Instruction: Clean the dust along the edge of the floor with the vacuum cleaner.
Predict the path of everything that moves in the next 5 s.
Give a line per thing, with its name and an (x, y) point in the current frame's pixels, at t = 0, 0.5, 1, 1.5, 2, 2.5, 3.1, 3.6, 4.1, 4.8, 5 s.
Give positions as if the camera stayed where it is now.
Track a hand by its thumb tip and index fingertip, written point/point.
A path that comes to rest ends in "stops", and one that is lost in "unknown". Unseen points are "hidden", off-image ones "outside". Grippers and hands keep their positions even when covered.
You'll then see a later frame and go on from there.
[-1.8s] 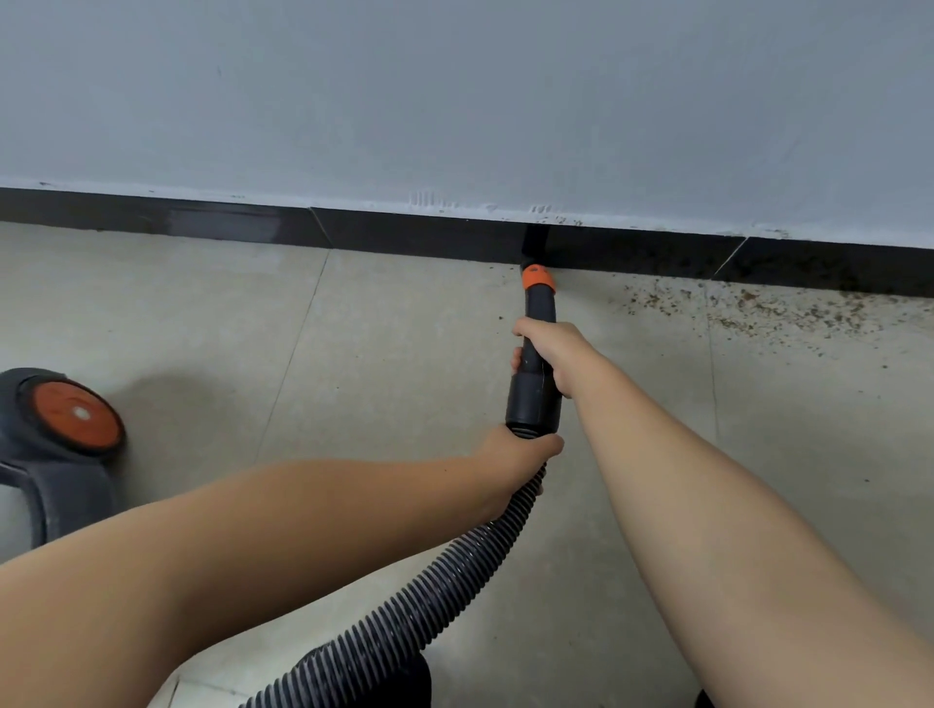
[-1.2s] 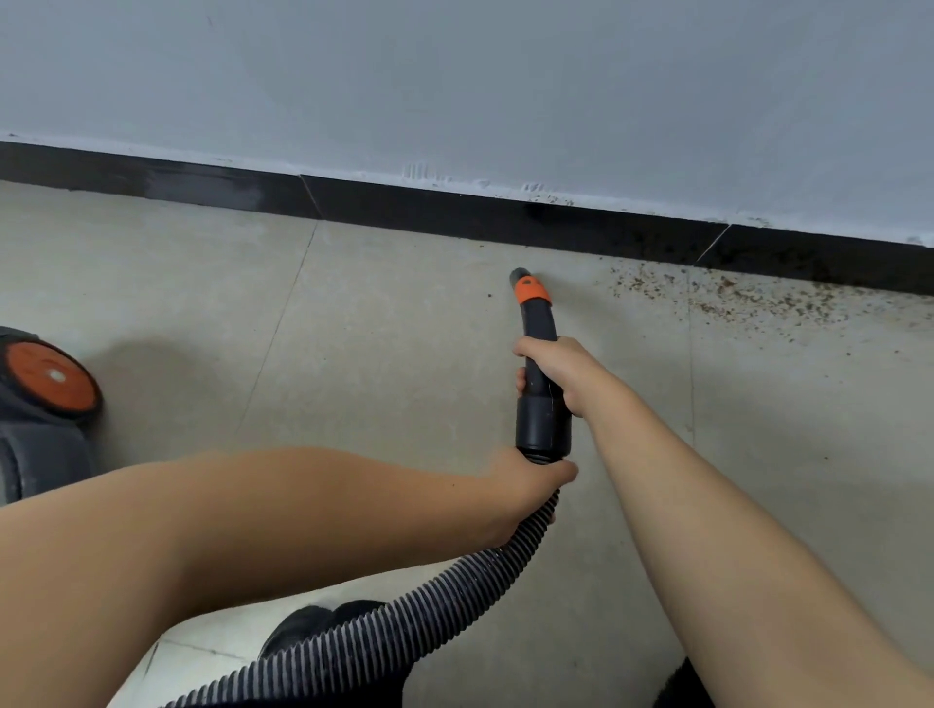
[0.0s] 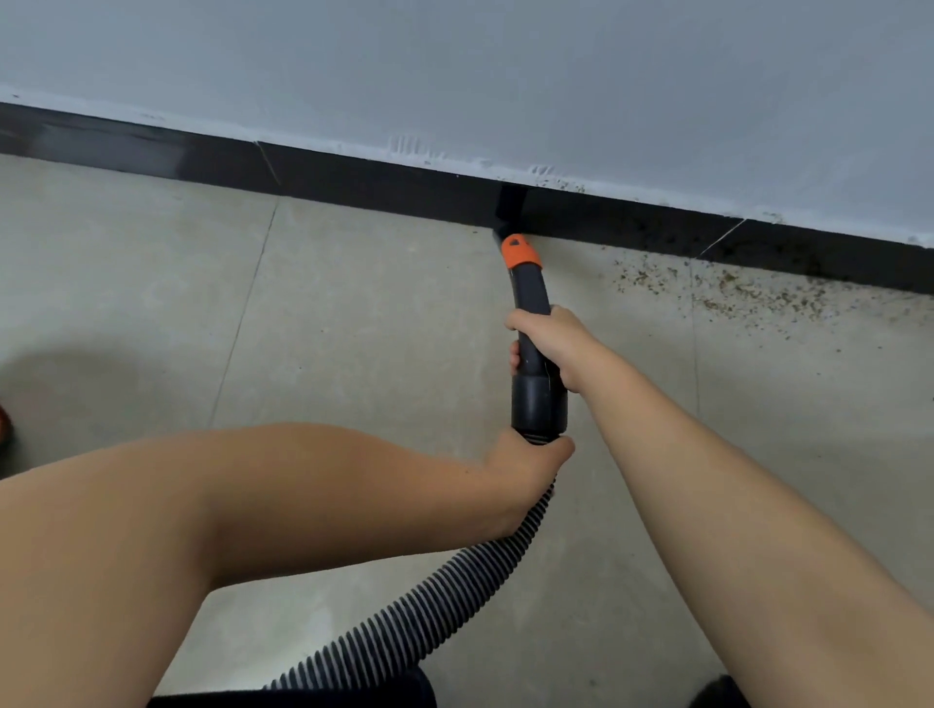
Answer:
black vacuum hose with orange-collared nozzle: (537, 375) (579, 431) (670, 493) (677, 505) (755, 474) (784, 460) (779, 462) (725, 431) (773, 421) (752, 398) (734, 390)
left hand: (565, 436)/(550, 442) (608, 510)/(594, 513) (687, 588)/(670, 578) (751, 584)/(727, 589) (790, 558)/(758, 543) (848, 549)/(806, 550) (830, 546)/(791, 540) (780, 502)/(756, 505) (819, 498)/(789, 495) (803, 470)/(776, 471) (783, 458)/(761, 461)
right hand: (507, 329)/(516, 327) (552, 380)/(562, 377) (646, 437)/(658, 437) (627, 471)/(631, 463) (740, 423)/(742, 420) (741, 413)/(743, 410) (748, 413)/(757, 411) (685, 386)/(691, 383) (743, 376)/(750, 374) (716, 356)/(719, 353) (698, 348)/(699, 344)

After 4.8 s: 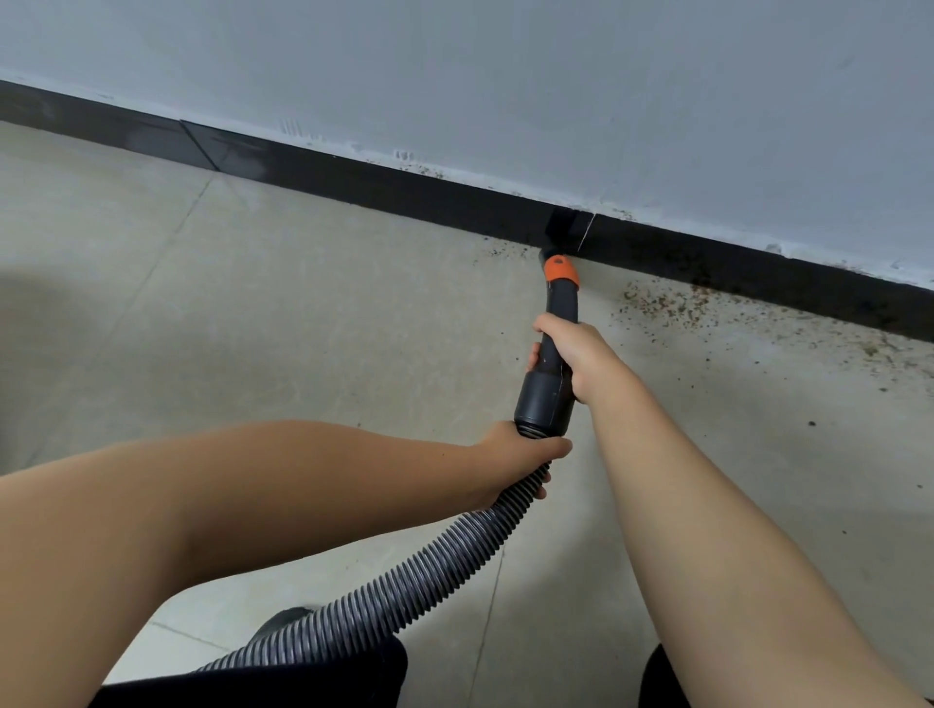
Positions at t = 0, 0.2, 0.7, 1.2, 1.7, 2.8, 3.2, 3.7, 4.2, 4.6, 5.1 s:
black vacuum hose with orange-collared nozzle: (549, 375) (532, 365) (512, 352) (498, 372) (568, 395) (643, 506) (631, 481) (661, 475) (686, 465) (665, 450) (674, 443)
left hand: (570, 445)/(554, 446) (555, 432)/(539, 434) (538, 417)/(523, 420) (531, 438)/(518, 441) (583, 468)/(566, 466) (646, 603)/(624, 594) (645, 577)/(622, 570) (673, 568)/(651, 564) (689, 557)/(663, 545) (677, 539)/(659, 535) (684, 530)/(661, 523)
right hand: (529, 334)/(539, 333) (511, 324)/(520, 323) (486, 314)/(494, 316) (467, 333)/(475, 333) (555, 350)/(564, 350) (633, 449)/(642, 451) (616, 425)/(622, 427) (641, 419)/(649, 422) (672, 412)/(680, 417) (644, 397)/(651, 401) (658, 392)/(667, 395)

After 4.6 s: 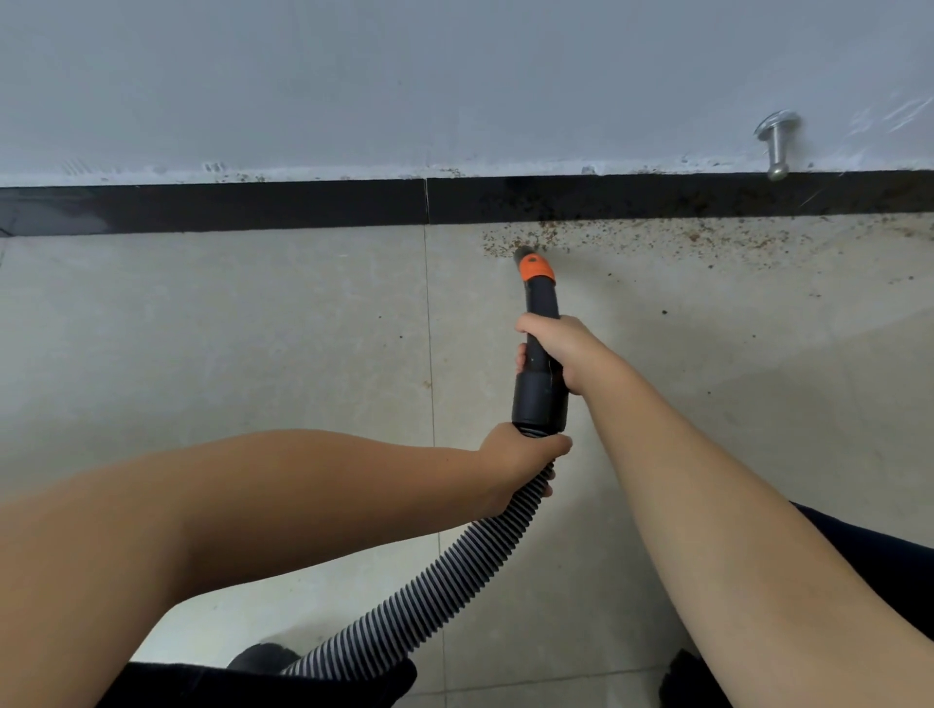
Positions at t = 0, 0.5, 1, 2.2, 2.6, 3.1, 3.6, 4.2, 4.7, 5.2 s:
black vacuum hose with orange-collared nozzle: (541, 374) (548, 365) (544, 346) (568, 323) (527, 330) (608, 388) (651, 411) (665, 439) (735, 472) (716, 528)
left hand: (568, 445)/(554, 448) (572, 436)/(556, 437) (572, 412)/(559, 414) (592, 386)/(577, 391) (557, 393)/(544, 394) (629, 463)/(609, 463) (665, 489)/(646, 483) (682, 522)/(659, 517) (750, 561)/(727, 550) (745, 640)/(719, 627)
right hand: (514, 334)/(521, 335) (525, 325)/(534, 325) (516, 309)/(523, 309) (541, 290)/(548, 291) (497, 296)/(504, 296) (580, 345)/(588, 347) (629, 367)/(637, 369) (641, 388)/(651, 392) (714, 420)/(719, 425) (678, 463)/(687, 472)

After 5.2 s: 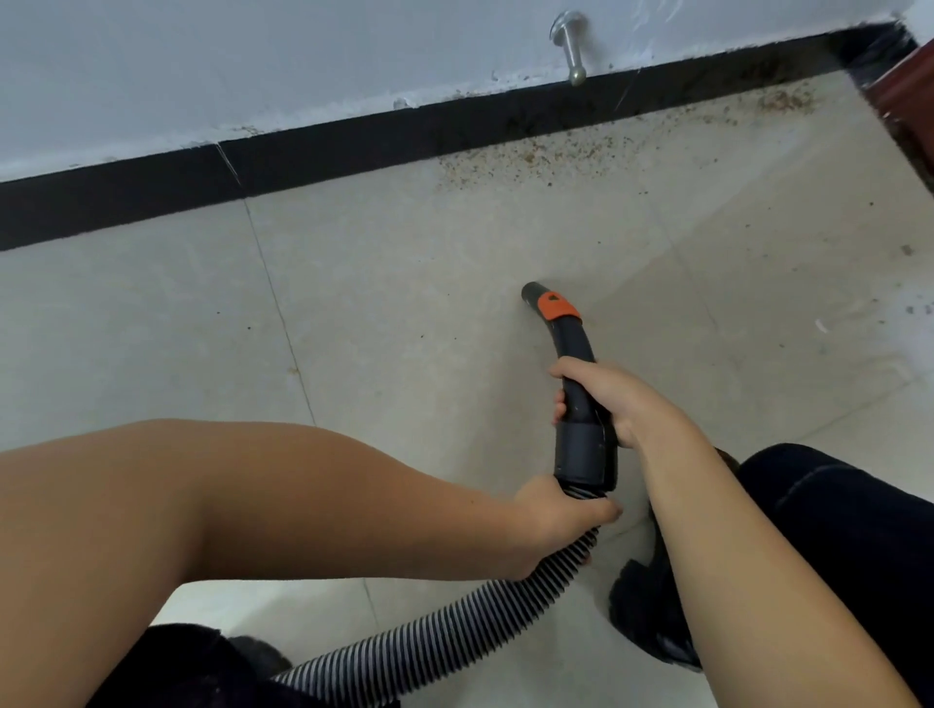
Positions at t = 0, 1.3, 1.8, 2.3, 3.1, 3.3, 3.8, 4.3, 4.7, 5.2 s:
black vacuum hose with orange-collared nozzle: (584, 423) (562, 306) (593, 266) (537, 283) (551, 269) (539, 270) (574, 278) (560, 302) (557, 272) (595, 222)
left hand: (619, 510)/(599, 507) (613, 357)/(596, 362) (630, 316)/(611, 322) (586, 331)/(573, 336) (600, 316)/(584, 321) (591, 316)/(576, 321) (632, 321)/(616, 327) (616, 343)/(603, 347) (600, 319)/(583, 322) (625, 270)/(611, 274)
right hand: (544, 375)/(554, 381) (527, 277)/(531, 272) (560, 235)/(565, 236) (499, 255)/(504, 250) (513, 243)/(518, 240) (496, 246)/(501, 241) (528, 256)/(530, 252) (512, 279)/(515, 275) (520, 241)/(527, 238) (564, 193)/(574, 195)

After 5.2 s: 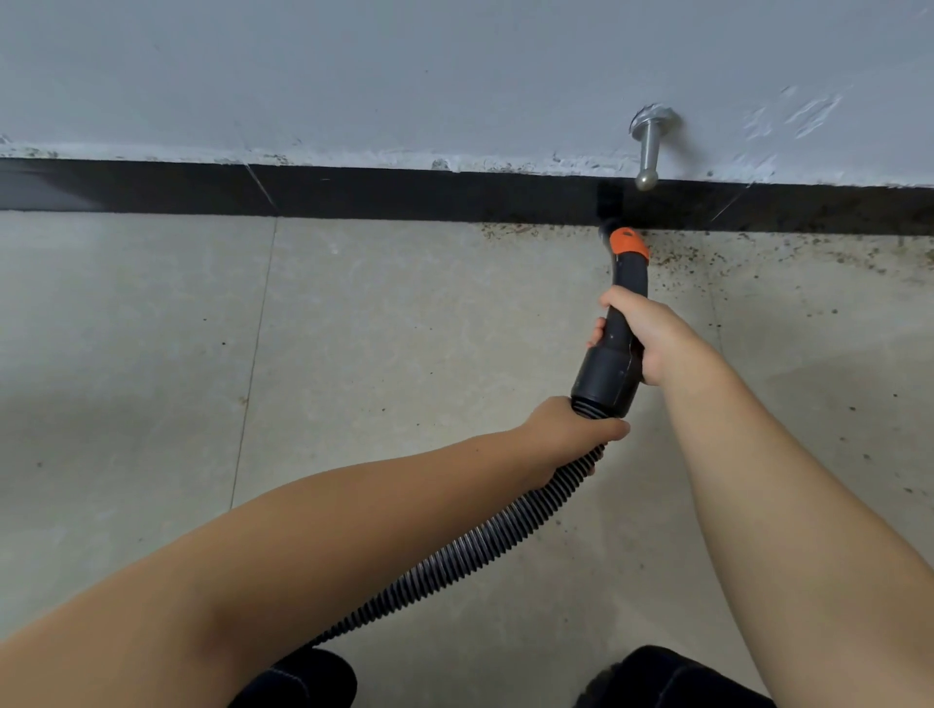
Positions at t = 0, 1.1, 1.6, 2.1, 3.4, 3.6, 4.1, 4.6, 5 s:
black vacuum hose with orange-collared nozzle: (613, 355) (518, 371) (628, 448) (638, 435) (656, 405) (672, 400) (711, 400) (700, 388) (778, 368)
left hand: (625, 429)/(609, 425) (556, 449)/(541, 447) (628, 544)/(610, 531) (649, 530)/(629, 521) (694, 495)/(673, 493) (702, 489)/(677, 483) (751, 482)/(722, 478) (722, 471)/(695, 463) (794, 453)/(769, 446)
right hand: (592, 308)/(604, 313) (478, 327)/(492, 324) (608, 392)/(619, 399) (609, 377)/(621, 380) (620, 359)/(627, 358) (645, 353)/(653, 353) (686, 351)/(693, 350) (680, 340)/(687, 342) (744, 326)/(749, 330)

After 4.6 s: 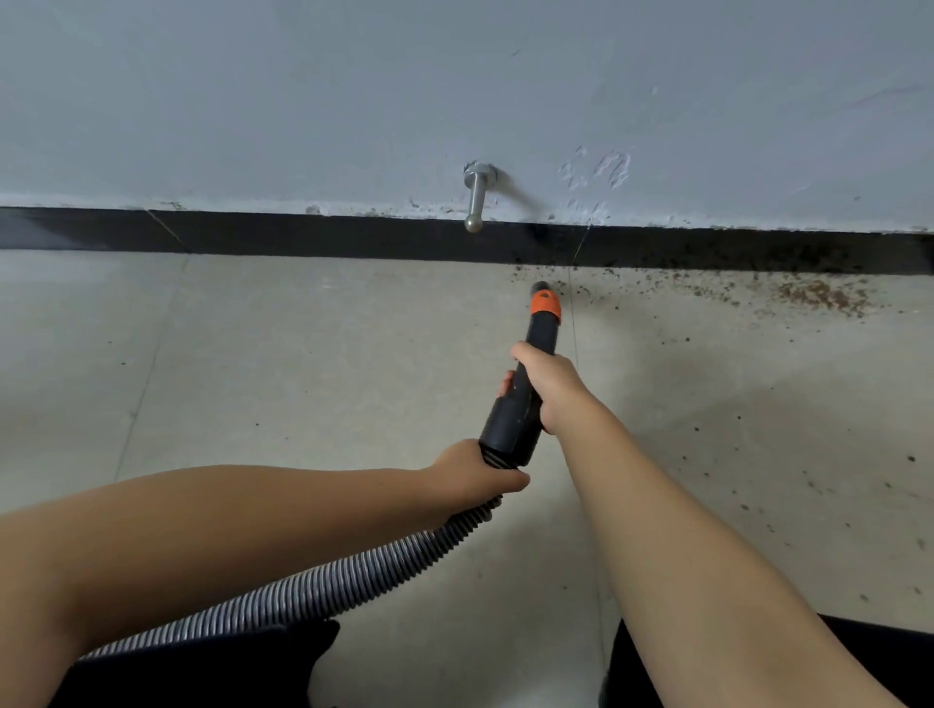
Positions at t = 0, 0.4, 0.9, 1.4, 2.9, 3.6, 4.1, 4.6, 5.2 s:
black vacuum hose with orange-collared nozzle: (518, 404) (586, 387) (528, 384) (612, 378) (537, 430) (618, 428) (680, 405) (706, 395) (669, 403)
left hand: (523, 479)/(509, 473) (584, 463)/(570, 457) (543, 461)/(531, 452) (610, 450)/(598, 440) (547, 517)/(533, 509) (613, 511)/(598, 496) (689, 482)/(669, 476) (723, 465)/(697, 457) (691, 479)/(667, 475)
right hand: (508, 362)/(515, 364) (567, 349)/(574, 354) (502, 345)/(509, 347) (595, 339)/(602, 346) (513, 384)/(523, 387) (603, 382)/(613, 387) (658, 362)/(667, 365) (698, 349)/(705, 357) (649, 359)/(655, 361)

